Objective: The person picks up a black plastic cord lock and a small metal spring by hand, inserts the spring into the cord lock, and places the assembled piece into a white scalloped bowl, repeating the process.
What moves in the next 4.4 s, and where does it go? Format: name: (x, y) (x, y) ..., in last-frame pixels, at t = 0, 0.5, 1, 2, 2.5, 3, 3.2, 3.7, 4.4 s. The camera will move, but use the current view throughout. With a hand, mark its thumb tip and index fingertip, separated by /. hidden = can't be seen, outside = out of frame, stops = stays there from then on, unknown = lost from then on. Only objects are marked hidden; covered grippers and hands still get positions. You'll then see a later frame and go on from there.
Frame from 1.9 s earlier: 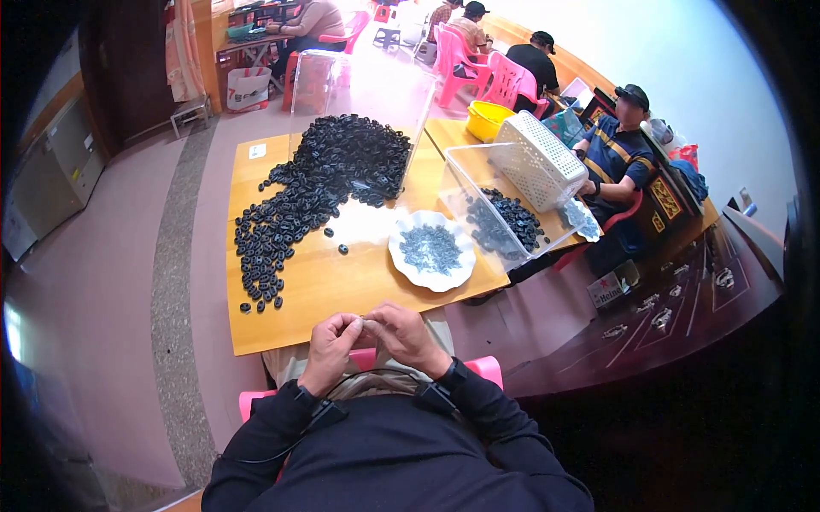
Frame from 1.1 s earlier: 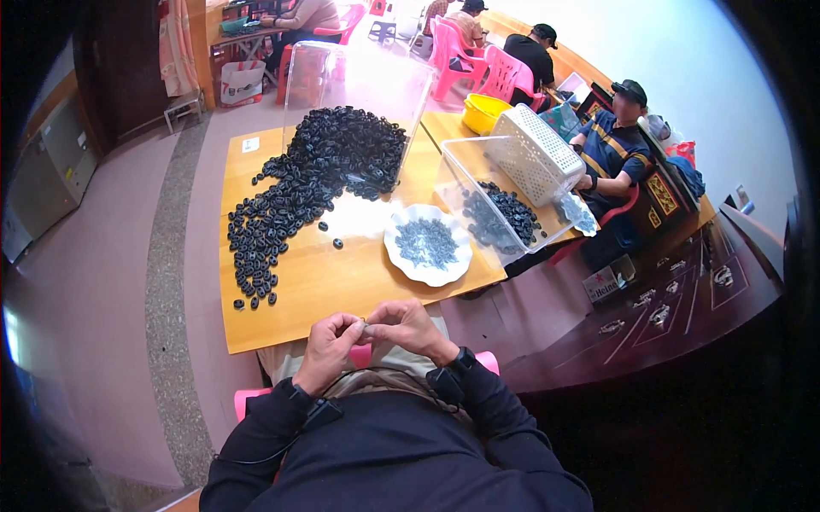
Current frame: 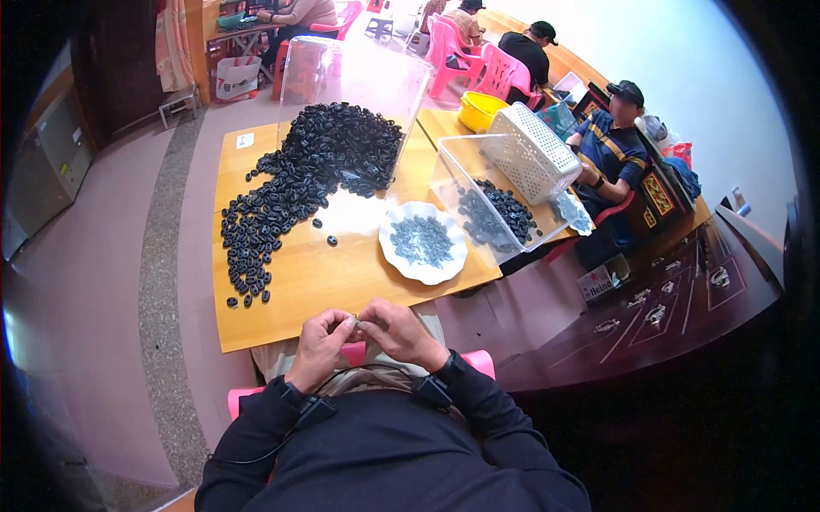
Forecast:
right hand: (364, 326)/(366, 322) (365, 322)/(366, 318) (367, 317)/(368, 337) (365, 319)/(360, 314) (371, 311)/(368, 311) (365, 314)/(362, 314) stops

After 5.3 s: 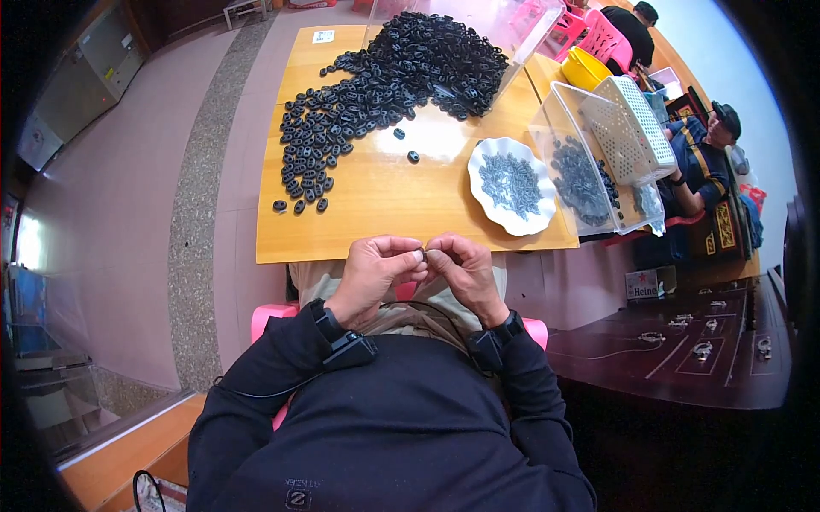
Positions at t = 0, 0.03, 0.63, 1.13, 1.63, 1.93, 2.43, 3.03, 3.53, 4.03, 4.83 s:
small black cord lock piece with spring: (424, 252) (424, 252) (426, 247) (426, 249) (425, 251) (425, 250) (424, 240) (393, 218) (390, 217) stops
black oval cord lock: (413, 156) (413, 156) (413, 156) (413, 156) (413, 156) (413, 156) (413, 156) (414, 157) (416, 147) (408, 138) (414, 155)
left hand: (417, 253)/(420, 247) (417, 253)/(420, 247) (415, 247)/(420, 241) (415, 249)/(420, 243) (418, 252)/(422, 246) (417, 250)/(421, 244) (414, 241)/(417, 234) (389, 222)/(391, 214) (385, 220)/(387, 212) stops
right hand: (432, 252)/(428, 252) (431, 252)/(428, 252) (434, 248)/(427, 248) (435, 249)/(430, 247) (432, 250)/(429, 252) (431, 251)/(427, 251) (435, 240)/(429, 239) (420, 162)/(423, 155) (420, 149)/(426, 144) (409, 141)/(411, 136) (416, 159)/(419, 151)

